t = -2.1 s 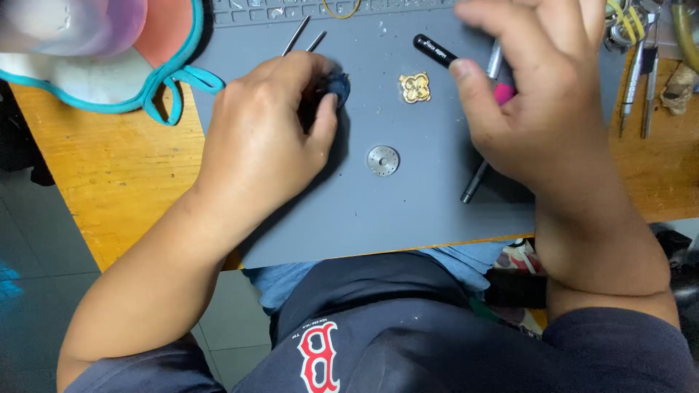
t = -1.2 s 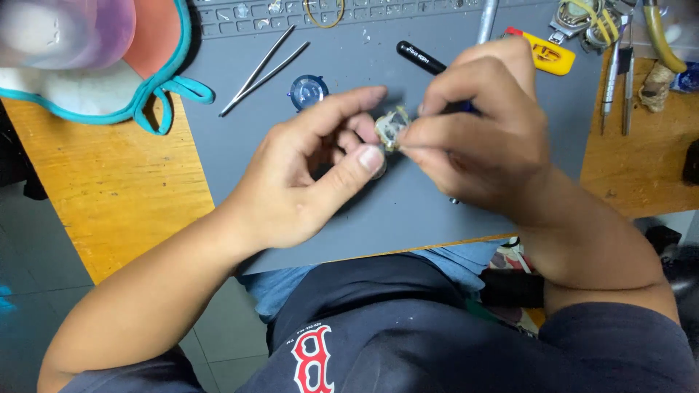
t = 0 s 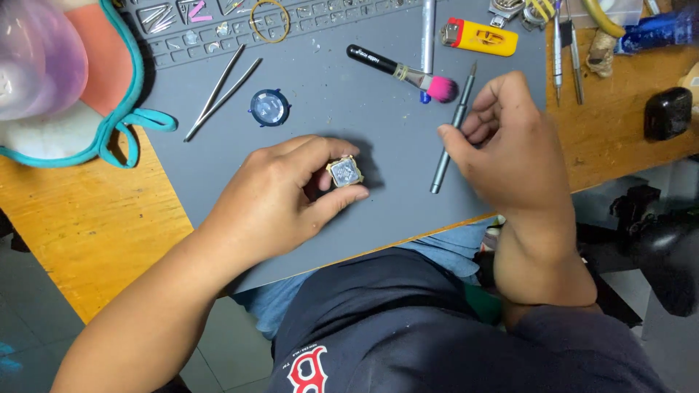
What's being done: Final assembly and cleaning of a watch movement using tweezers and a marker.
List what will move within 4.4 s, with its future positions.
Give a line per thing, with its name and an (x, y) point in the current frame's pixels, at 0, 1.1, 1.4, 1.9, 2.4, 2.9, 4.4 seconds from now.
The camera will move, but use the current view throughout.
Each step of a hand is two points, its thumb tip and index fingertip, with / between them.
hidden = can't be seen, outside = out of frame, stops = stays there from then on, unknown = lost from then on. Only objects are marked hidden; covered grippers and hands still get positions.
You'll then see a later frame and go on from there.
square gold watch case: (344, 171) (298, 110) (305, 115) (311, 123) (312, 123) (312, 122) (311, 131)
dark pen-shaped pry tool: (454, 128) (372, 121) (371, 128) (370, 138) (372, 140) (371, 140) (365, 145)
square silver case back: (344, 171) (297, 109) (303, 113) (310, 121) (311, 121) (310, 121) (311, 129)
left hand: (362, 195)/(354, 158) (314, 138)/(308, 79) (318, 139)/(310, 82) (331, 150)/(310, 96) (333, 151)/(309, 96) (331, 147)/(308, 95) (328, 142)/(303, 103)
right hand: (449, 130)/(480, 115) (395, 127)/(365, 105) (393, 141)/(367, 112) (396, 160)/(364, 122) (391, 169)/(367, 125) (400, 161)/(368, 127) (377, 150)/(354, 134)

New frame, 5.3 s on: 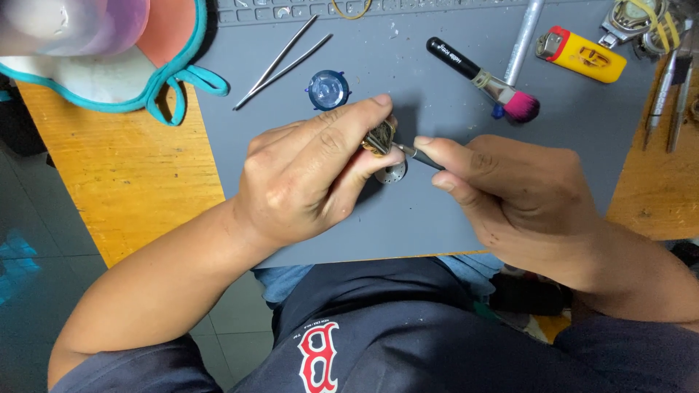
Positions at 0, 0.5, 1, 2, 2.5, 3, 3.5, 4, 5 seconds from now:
square gold watch case: (379, 138) (378, 142) (376, 144) (378, 130) (374, 115) (390, 144) (392, 130) (376, 119) (394, 130)
dark pen-shaped pry tool: (429, 162) (429, 167) (424, 164) (433, 162) (429, 143) (439, 156) (466, 141) (474, 102) (442, 108)
square silver case back: (380, 136) (379, 142) (378, 142) (378, 131) (378, 120) (398, 142) (424, 127) (415, 95) (415, 95)
white plastic spacer ring: hidden hidden hidden hidden hidden hidden (392, 130) (375, 121) (397, 129)
left hand: (393, 151)/(382, 111) (396, 154)/(381, 111) (396, 154)/(377, 112) (394, 157)/(389, 95) (378, 135)/(391, 91) (398, 158)/(419, 119) (367, 126)/(401, 106) (374, 135)/(386, 90) (390, 149)/(398, 106)
right hand: (444, 173)/(424, 145) (443, 182)/(425, 145) (444, 174)/(427, 152) (451, 171)/(424, 145) (453, 154)/(434, 131) (406, 166)/(415, 121) (418, 137)/(427, 123) (439, 103)/(443, 85) (406, 129)/(413, 121)

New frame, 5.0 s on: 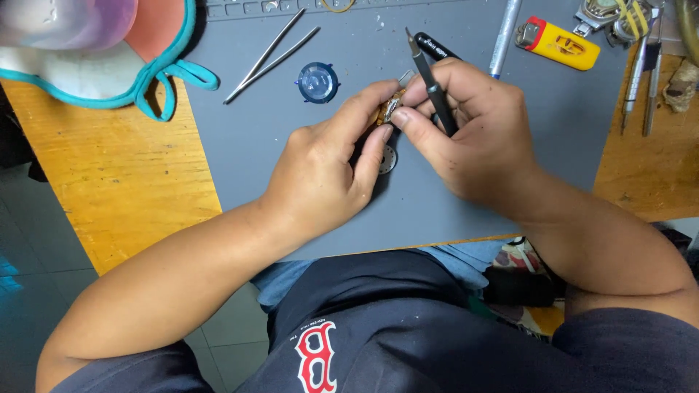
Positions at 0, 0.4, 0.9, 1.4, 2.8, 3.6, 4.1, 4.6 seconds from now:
square gold watch case: (389, 111) (394, 116) (383, 101) (373, 98) (362, 95) (364, 99) (361, 107) (364, 108)
dark pen-shaped pry tool: (434, 90) (435, 82) (454, 72) (457, 71) (411, 112) (406, 116) (405, 120) (405, 122)
white plastic spacer ring: (391, 110) (387, 107) (382, 103) (374, 101) (364, 98) (363, 101) (360, 107) (363, 108)
left hand: (385, 129)/(392, 87) (384, 134)/(399, 85) (369, 119)/(385, 84) (371, 107)/(375, 80) (369, 108)/(371, 75) (366, 109)/(382, 77) (359, 110)/(383, 88) (365, 112)/(384, 89)
right hand: (399, 112)/(407, 103) (403, 111)/(408, 105) (429, 97)/(440, 97) (433, 82)/(434, 72) (431, 119)/(419, 98) (424, 120)/(411, 102) (429, 127)/(412, 104) (424, 124)/(410, 106)

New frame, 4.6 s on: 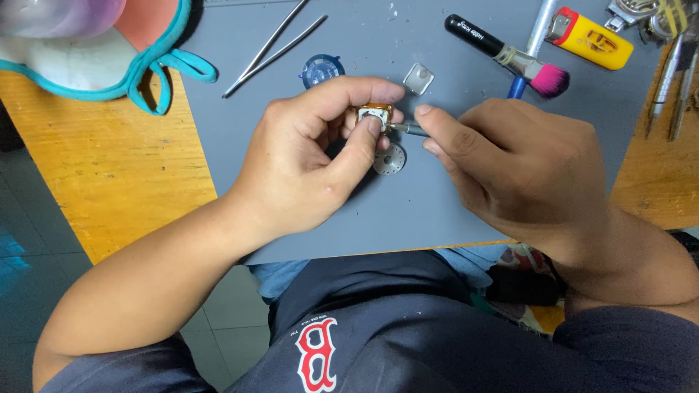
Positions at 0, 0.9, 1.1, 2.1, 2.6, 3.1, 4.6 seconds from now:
square gold watch case: (375, 116) (379, 101) (389, 111) (328, 52) (364, 101) (377, 112) (384, 126)
dark pen-shaped pry tool: (417, 130) (453, 111) (464, 120) (483, 58) (455, 103) (425, 120) (474, 141)
white plastic spacer ring: (374, 117) (381, 102) (392, 111) (440, 48) (442, 41) stops
left hand: (375, 121)/(397, 96) (371, 114)/(396, 70) (380, 129)/(404, 78) (310, 72)/(327, 6) (369, 115)/(387, 73) (383, 128)/(401, 91) (388, 138)/(398, 78)
right hand: (438, 133)/(424, 113) (448, 120)/(443, 97) (418, 124)/(437, 87) (441, 59)/(453, 37) (463, 116)/(437, 67) (447, 131)/(427, 102) (448, 152)/(443, 114)

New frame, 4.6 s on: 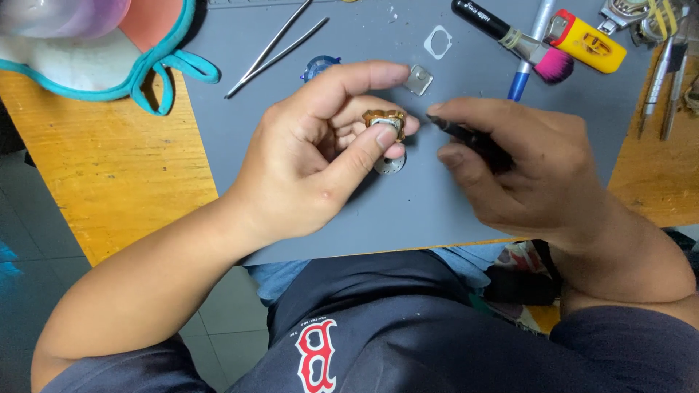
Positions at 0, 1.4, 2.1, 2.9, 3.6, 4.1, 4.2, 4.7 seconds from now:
square gold watch case: (386, 122) (420, 169) (386, 124) (390, 134) (386, 134) (384, 129) stops
dark pen-shaped pry tool: (472, 138) (473, 156) (436, 138) (435, 146) (427, 145) (418, 139) stops
left hand: (389, 133)/(399, 76) (427, 184)/(439, 174) (392, 136)/(415, 119) (399, 149)/(422, 136) (392, 147)/(419, 133) (387, 140)/(414, 125) (387, 139)/(413, 122) (387, 137)/(414, 128)
right hand: (447, 148)/(442, 112) (441, 174)/(447, 166) (453, 143)/(430, 113) (451, 153)/(424, 131) (438, 157)/(417, 119) (432, 150)/(413, 116) (425, 153)/(418, 116) (417, 145)/(415, 109)

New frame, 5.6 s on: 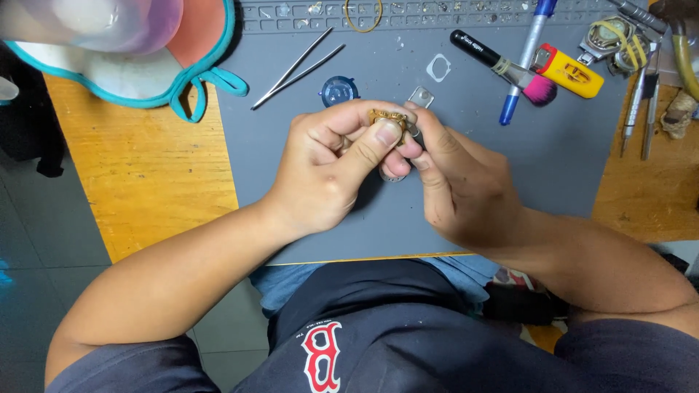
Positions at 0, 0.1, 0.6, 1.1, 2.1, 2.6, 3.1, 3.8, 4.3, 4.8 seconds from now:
right hand: (419, 149)/(416, 113) (427, 150)/(416, 113) (430, 156)/(420, 113) (432, 156)/(415, 115) (436, 152)/(414, 120) (434, 154)/(415, 121) (432, 156)/(417, 117) (418, 152)/(419, 116) stops

